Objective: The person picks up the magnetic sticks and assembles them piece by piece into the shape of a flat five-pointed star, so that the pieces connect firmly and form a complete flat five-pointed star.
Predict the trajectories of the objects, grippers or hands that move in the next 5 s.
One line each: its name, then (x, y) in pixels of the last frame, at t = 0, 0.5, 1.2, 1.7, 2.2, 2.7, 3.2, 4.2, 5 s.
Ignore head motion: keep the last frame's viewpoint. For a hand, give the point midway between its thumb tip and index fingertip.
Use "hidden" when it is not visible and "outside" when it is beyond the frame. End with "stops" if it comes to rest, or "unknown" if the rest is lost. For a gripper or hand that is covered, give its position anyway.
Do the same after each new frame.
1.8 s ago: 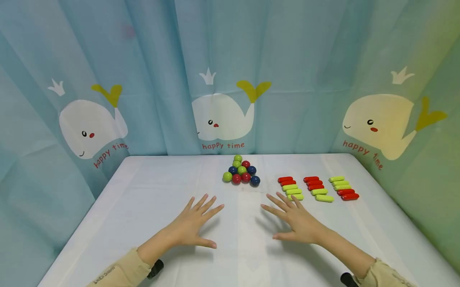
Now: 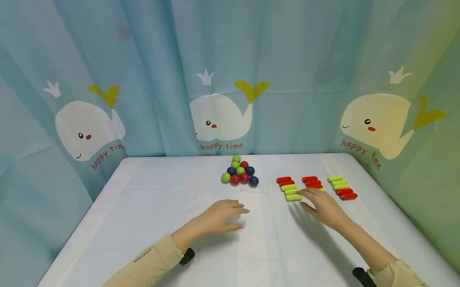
lime green magnetic stick: (293, 198) (293, 198) (293, 198) (296, 197) (295, 205) (290, 209) (278, 208) (244, 203) (219, 203)
left hand: (255, 220) (280, 211) (300, 199) (307, 199) (302, 204) (298, 210) (285, 210) (254, 206) (230, 205)
right hand: (308, 199) (324, 195) (333, 183) (332, 180) (328, 181) (321, 181) (303, 183) (267, 182) (239, 178)

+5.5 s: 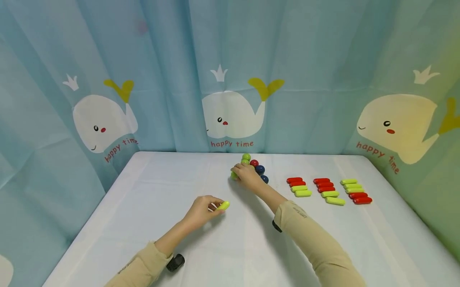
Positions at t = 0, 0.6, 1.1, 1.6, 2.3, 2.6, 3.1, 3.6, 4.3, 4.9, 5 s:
green magnetic ball: (234, 175) (234, 176) (232, 180) (230, 183) (230, 191) (231, 191) (228, 195) (230, 191) (227, 192) (223, 192) (221, 190)
left hand: (234, 208) (234, 210) (235, 210) (234, 214) (228, 213) (228, 210) (231, 203) (231, 201) (234, 198) (231, 198) (231, 195)
right hand: (243, 174) (242, 175) (242, 176) (238, 183) (239, 190) (239, 190) (236, 193) (238, 189) (238, 190) (247, 190) (249, 190)

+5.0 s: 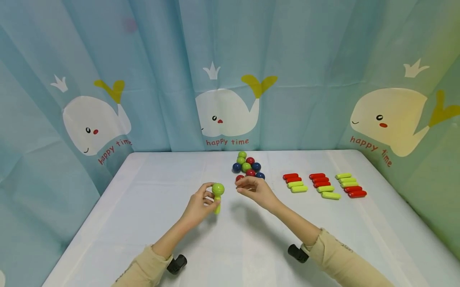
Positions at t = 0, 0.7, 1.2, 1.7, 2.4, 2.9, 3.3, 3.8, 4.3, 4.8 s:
lime green magnetic stick: (217, 205) (219, 192) (222, 193) (219, 195) (219, 201) (221, 202) (222, 204) (224, 206) (225, 208) (231, 211)
green magnetic ball: (218, 189) (219, 178) (224, 178) (221, 180) (220, 185) (221, 187) (222, 187) (223, 189) (225, 192) (226, 195)
lime green magnetic stick: (299, 189) (299, 189) (299, 189) (299, 189) (297, 192) (296, 192) (288, 192) (272, 190) (255, 188) (243, 187)
left hand: (227, 193) (229, 180) (233, 180) (230, 182) (230, 188) (234, 187) (235, 188) (234, 190) (235, 192) (238, 194)
right hand: (245, 188) (271, 186) (292, 188) (306, 188) (307, 193) (305, 194) (298, 194) (278, 194) (261, 190) (247, 188)

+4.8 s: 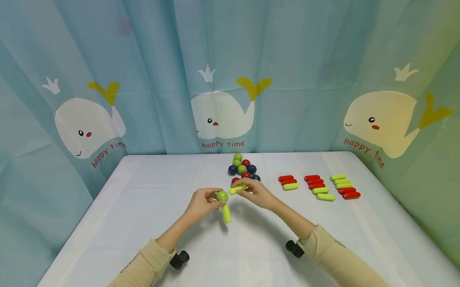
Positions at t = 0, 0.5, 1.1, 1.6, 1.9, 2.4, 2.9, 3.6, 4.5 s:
green magnetic ball: (222, 197) (220, 199) (217, 201) (213, 202) (212, 203) (212, 202) (211, 201) (212, 201) (215, 198)
lime green magnetic stick: (238, 189) (232, 191) (228, 191) (223, 192) (223, 194) (221, 193) (222, 192) (222, 192) (226, 190)
left hand: (233, 196) (233, 199) (229, 201) (225, 202) (224, 203) (224, 202) (224, 201) (224, 201) (228, 197)
right hand: (243, 190) (238, 192) (237, 189) (248, 175) (251, 167) (249, 168) (248, 169) (247, 168) (252, 164)

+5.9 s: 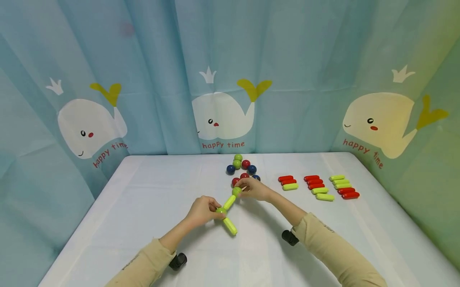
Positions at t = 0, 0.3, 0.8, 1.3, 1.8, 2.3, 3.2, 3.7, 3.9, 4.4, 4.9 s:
lime green magnetic stick: (230, 226) (232, 230) (235, 229) (235, 229) (233, 231) (233, 231) (226, 230) (220, 228) (221, 227) stops
green magnetic ball: (221, 212) (223, 216) (224, 217) (223, 217) (222, 219) (223, 222) (216, 220) (210, 220) (211, 219) stops
lime green magnetic stick: (229, 203) (229, 207) (230, 207) (229, 207) (229, 208) (229, 207) (224, 208) (217, 206) stops
green magnetic ball: (236, 191) (236, 196) (235, 196) (234, 196) (233, 198) (233, 198) (230, 199) (223, 198) stops
left hand: (232, 213) (233, 218) (235, 220) (234, 220) (236, 218) (240, 228) (232, 229) (225, 228) (226, 227) (227, 224) (228, 223)
right hand: (245, 192) (245, 196) (242, 195) (246, 195) (251, 196) (261, 184) (265, 180) (255, 175) (254, 177) (253, 177) (253, 180)

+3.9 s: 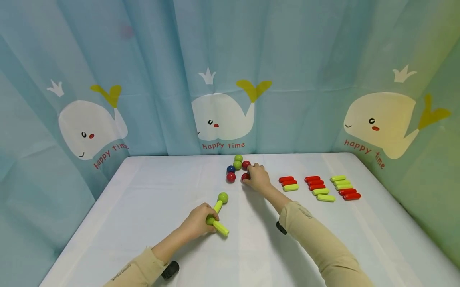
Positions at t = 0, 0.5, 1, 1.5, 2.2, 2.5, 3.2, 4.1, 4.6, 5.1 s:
red magnetic ball: (244, 177) (243, 177) (244, 180) (244, 199) (238, 223) (237, 230) (231, 236) (231, 236) (223, 242) (220, 240)
left hand: (226, 228) (227, 225) (228, 224) (228, 226) (228, 226) (227, 226) (229, 223) (239, 238) (232, 244) (230, 241)
right hand: (254, 177) (253, 178) (253, 181) (254, 201) (246, 225) (243, 232) (240, 237) (278, 202) (299, 179) (298, 183)

